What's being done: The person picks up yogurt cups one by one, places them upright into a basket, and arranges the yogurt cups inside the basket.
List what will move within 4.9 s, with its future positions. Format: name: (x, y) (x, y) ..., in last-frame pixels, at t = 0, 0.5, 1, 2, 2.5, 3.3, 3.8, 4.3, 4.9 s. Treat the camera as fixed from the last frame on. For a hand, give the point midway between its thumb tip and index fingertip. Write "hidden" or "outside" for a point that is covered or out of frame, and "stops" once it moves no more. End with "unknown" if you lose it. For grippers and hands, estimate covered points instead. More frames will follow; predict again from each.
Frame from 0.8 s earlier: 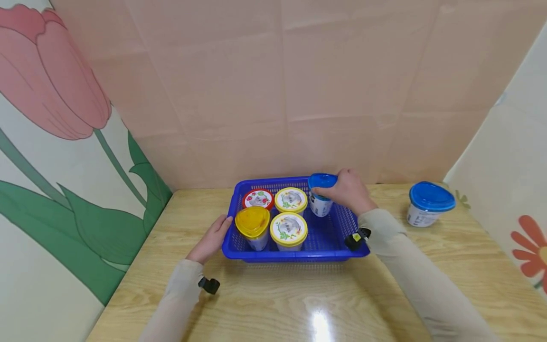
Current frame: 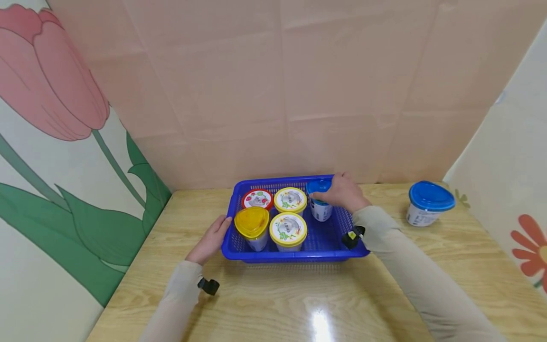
right hand: (335, 187) (336, 190) (336, 191) (336, 189) (336, 188) (356, 182) (385, 179) (418, 188) (445, 195)

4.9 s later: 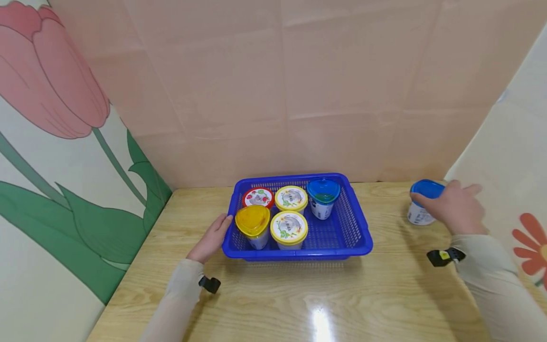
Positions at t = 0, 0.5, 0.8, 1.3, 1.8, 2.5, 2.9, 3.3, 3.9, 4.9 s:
white yogurt cup with blue lid: (428, 202) (428, 202) (428, 202) (428, 202) (428, 203) (420, 199) (415, 195) (408, 193) (400, 188) (380, 186)
right hand: (447, 193) (448, 196) (450, 196) (449, 197) (450, 197) (444, 195) (437, 190) (429, 185) (424, 181) (401, 180)

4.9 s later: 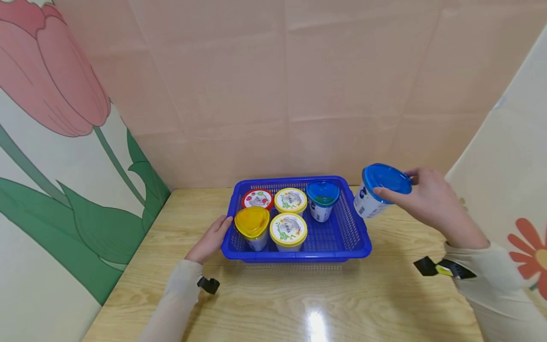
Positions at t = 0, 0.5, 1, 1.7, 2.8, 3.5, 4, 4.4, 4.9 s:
white yogurt cup with blue lid: (379, 190) (365, 194) (354, 201) (346, 210) (332, 223) (328, 228) stops
right hand: (400, 184) (388, 186) (375, 192) (365, 200) (348, 215) (343, 221) (341, 220) stops

